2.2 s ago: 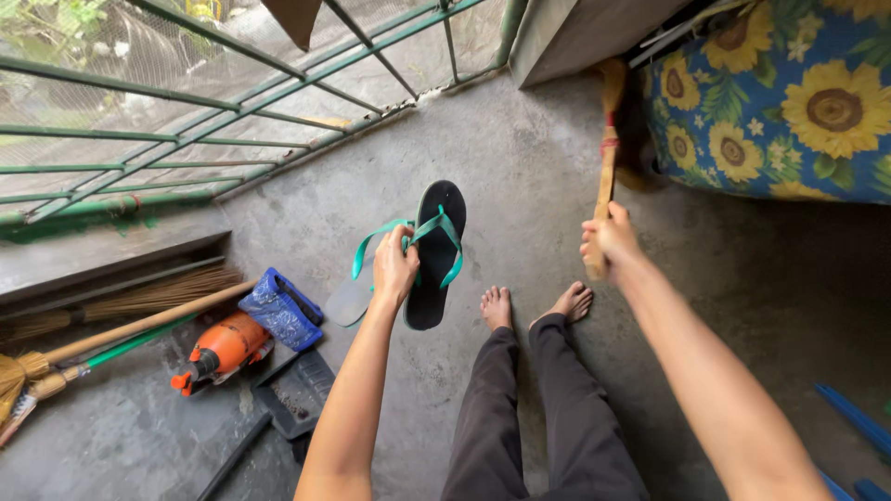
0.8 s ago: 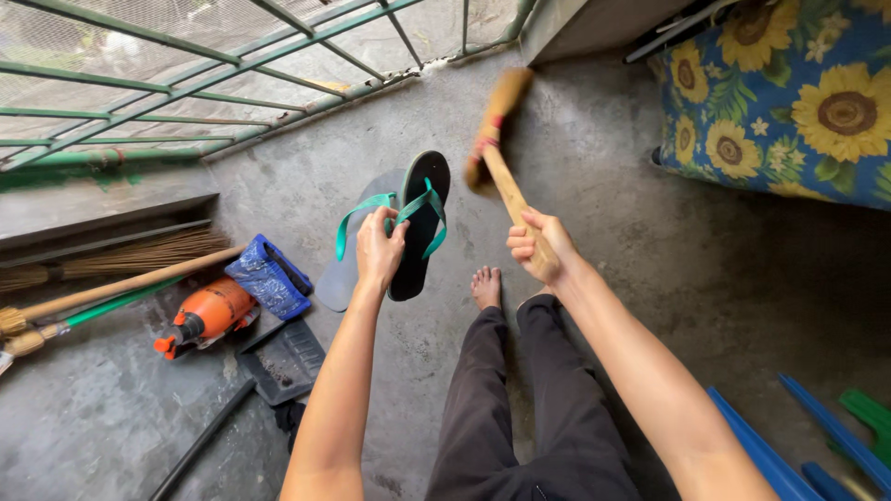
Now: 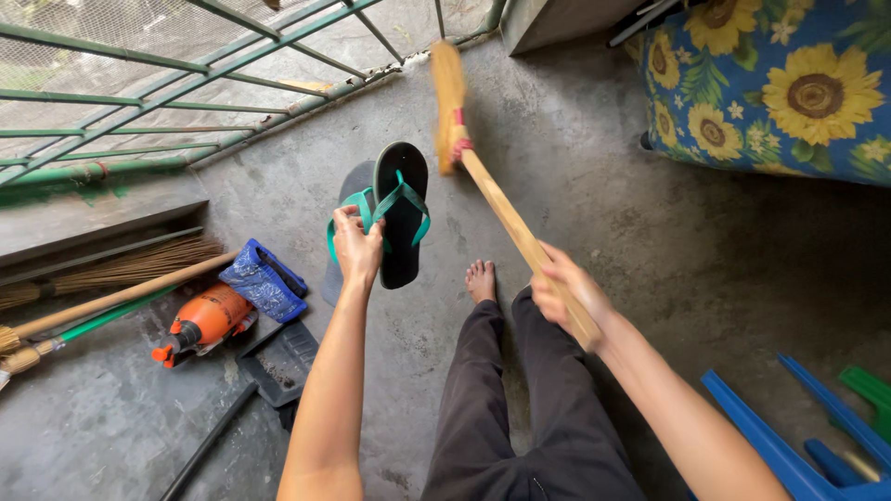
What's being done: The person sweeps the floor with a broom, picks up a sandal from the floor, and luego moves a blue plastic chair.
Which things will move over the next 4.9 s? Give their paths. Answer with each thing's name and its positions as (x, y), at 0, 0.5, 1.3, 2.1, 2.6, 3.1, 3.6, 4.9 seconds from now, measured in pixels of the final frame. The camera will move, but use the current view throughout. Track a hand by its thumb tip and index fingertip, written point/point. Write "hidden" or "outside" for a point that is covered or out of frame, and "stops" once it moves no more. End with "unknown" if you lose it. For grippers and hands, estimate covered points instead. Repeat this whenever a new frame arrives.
soft grass broom with wooden handle and pink binding: (477, 174) (520, 204) (508, 236) (493, 158) (484, 172) (481, 264) (361, 212) (313, 179)
pair of black flip-flops with teal straps: (381, 218) (387, 197) (597, 110) stops
left hand: (379, 220)/(353, 209) (378, 204)/(358, 198) (624, 109)/(568, 109) (445, 186)/(437, 178) (365, 233)/(363, 221) (313, 268)/(313, 256) (279, 296)/(280, 284) (292, 339)/(293, 330)
right hand: (547, 267)/(535, 243) (537, 263)/(538, 267) (597, 323)/(576, 300) (528, 182)/(531, 197) (496, 180)/(489, 191) (494, 292)/(486, 297) (433, 274)/(418, 271) (384, 187)/(377, 180)

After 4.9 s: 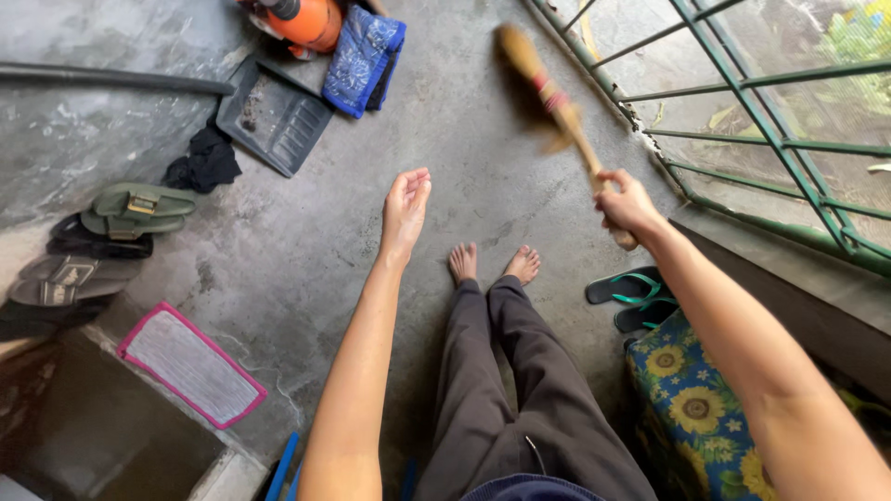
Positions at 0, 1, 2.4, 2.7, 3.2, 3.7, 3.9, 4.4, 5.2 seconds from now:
soft grass broom with wooden handle and pink binding: (571, 128) (431, 39) (592, 197) (564, 135) (575, 155) (406, 69) (465, 42) outside (604, 206)
left hand: (426, 184)/(426, 175) (342, 111)/(345, 102) (375, 96)/(380, 88) (381, 103)/(385, 95) (380, 103)/(383, 96) (381, 97)/(386, 91) (375, 96)/(379, 89) (357, 92)/(362, 84) (367, 108)/(372, 101)
right hand: (595, 205)/(589, 190) (472, 84)/(469, 79) (569, 226)/(567, 230) (553, 233)/(563, 219) (553, 202)/(558, 201) (457, 166)/(458, 151) (497, 116)/(497, 103) (459, 61)/(452, 55) (596, 204)/(591, 200)

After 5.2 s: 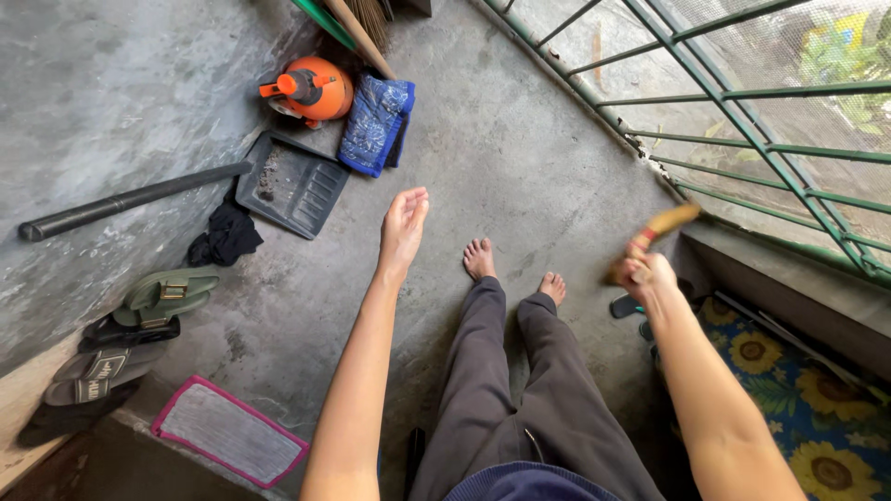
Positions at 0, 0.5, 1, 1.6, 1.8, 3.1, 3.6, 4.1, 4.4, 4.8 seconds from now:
soft grass broom with wooden handle and pink binding: (642, 248) (429, 137) (440, 223) (552, 147) (541, 190) (510, 336) outside outside (305, 450) outside
left hand: (424, 201)/(424, 191) (415, 199)/(414, 189) (406, 234)/(403, 223) (432, 333)/(425, 324) (427, 370)/(419, 362) outside outside outside outside outside
right hand: (633, 246)/(628, 243) (501, 202)/(483, 183) (492, 312)/(491, 285) (601, 173)/(596, 171) (556, 229)/(563, 229) (522, 351)/(528, 349) outside (282, 488)/(287, 489) (310, 452)/(313, 455) outside

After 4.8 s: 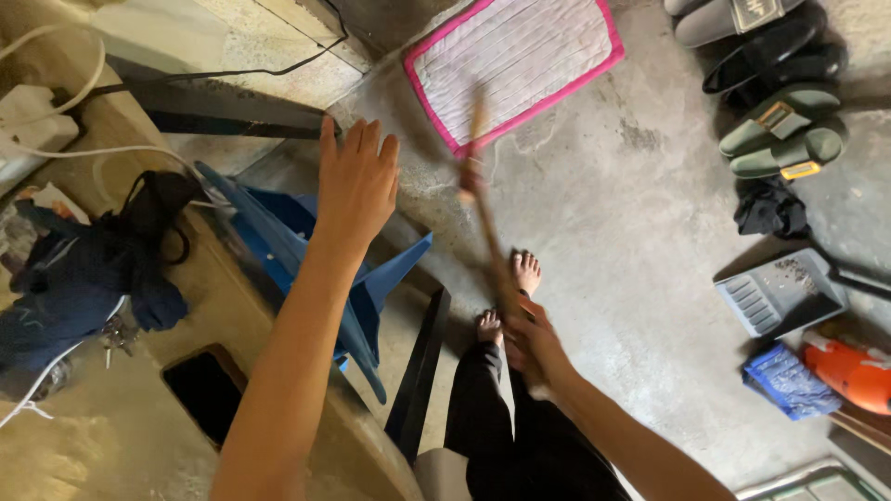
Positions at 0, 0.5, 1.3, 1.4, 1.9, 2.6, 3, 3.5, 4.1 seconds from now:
soft grass broom with wooden handle and pink binding: (482, 212) (545, 34) (697, 438) (697, 442) (711, 392) outside outside outside outside
left hand: (394, 167)/(390, 138) (384, 155)/(380, 128) (518, 242)/(529, 223) (564, 279)/(580, 263) (699, 433)/(717, 424) outside outside outside outside
right hand: (514, 321)/(516, 298) (603, 87)/(597, 96) (706, 439)/(697, 438) (679, 428)/(679, 431) (633, 400)/(629, 381) outside outside outside outside

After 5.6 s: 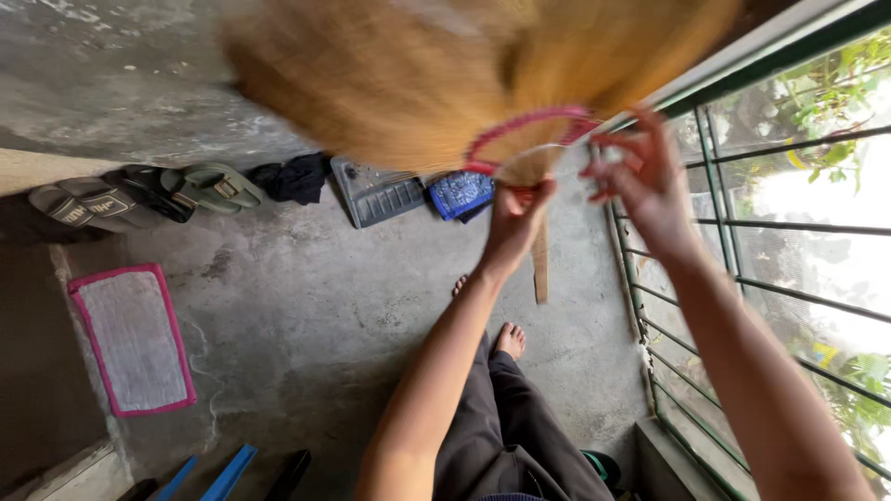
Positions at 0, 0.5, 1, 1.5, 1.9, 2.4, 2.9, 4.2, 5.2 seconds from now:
soft grass broom with wooden handle and pink binding: (529, 156) (591, 99) (573, 64) (511, 85) hidden hidden hidden hidden hidden
blue plastic chair: (212, 477) (212, 477) (212, 477) (212, 477) (212, 477) (212, 477) (212, 477) (88, 462) (111, 494)
left hand: (553, 182)/(546, 168) (573, 102)/(559, 84) (546, 82)/(531, 74) (386, 201)/(409, 170) (99, 483)/(152, 383) outside outside outside outside
right hand: (602, 172)/(622, 125) (656, 104)/(650, 92) (616, 90)/(614, 76) (395, 279)/(360, 243) outside/(71, 476) outside outside outside outside

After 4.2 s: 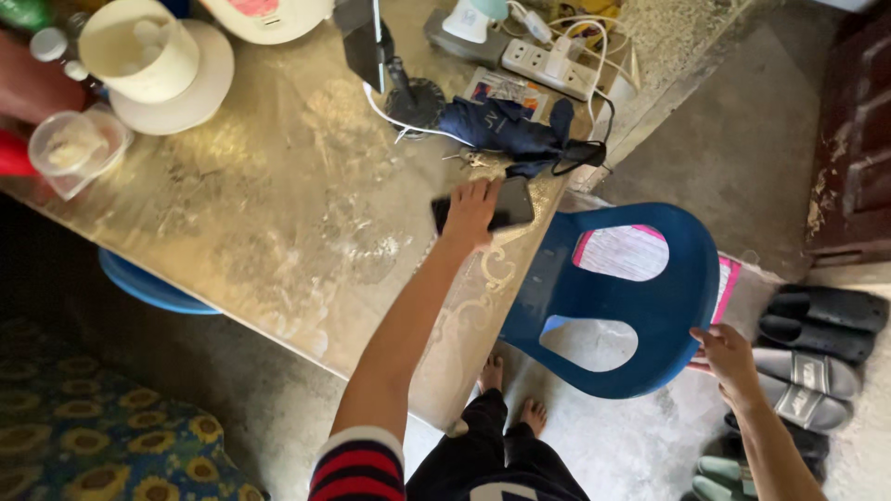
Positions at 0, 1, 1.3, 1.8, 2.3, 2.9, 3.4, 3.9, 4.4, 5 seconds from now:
blue plastic chair: (613, 296) (578, 289) (541, 285) (523, 282) (540, 294) (591, 329) (550, 311) stops
black smartphone: (483, 207) (486, 180) stops
left hand: (489, 236)/(492, 177) (649, 307)/(639, 267) (682, 260)/(640, 228) (657, 229)/(608, 220) (667, 227)/(616, 225) (736, 278)/(678, 280) (684, 150)/(682, 160) outside outside outside
right hand: (694, 327)/(692, 329) (674, 317)/(670, 316) (772, 299)/(758, 285) (783, 249)/(765, 235) (766, 197)/(741, 193) (775, 170)/(746, 173) (841, 54)/(807, 58) outside outside outside

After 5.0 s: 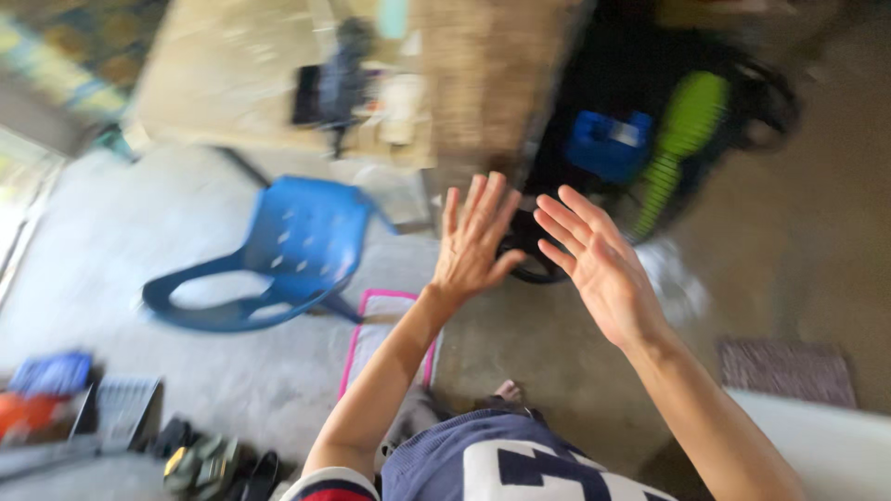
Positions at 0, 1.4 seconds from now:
blue plastic chair: (285, 257) (315, 213)
left hand: (521, 257)/(511, 196) (248, 216)/(245, 225)
right hand: (605, 236)/(560, 193) (308, 276)/(311, 253)

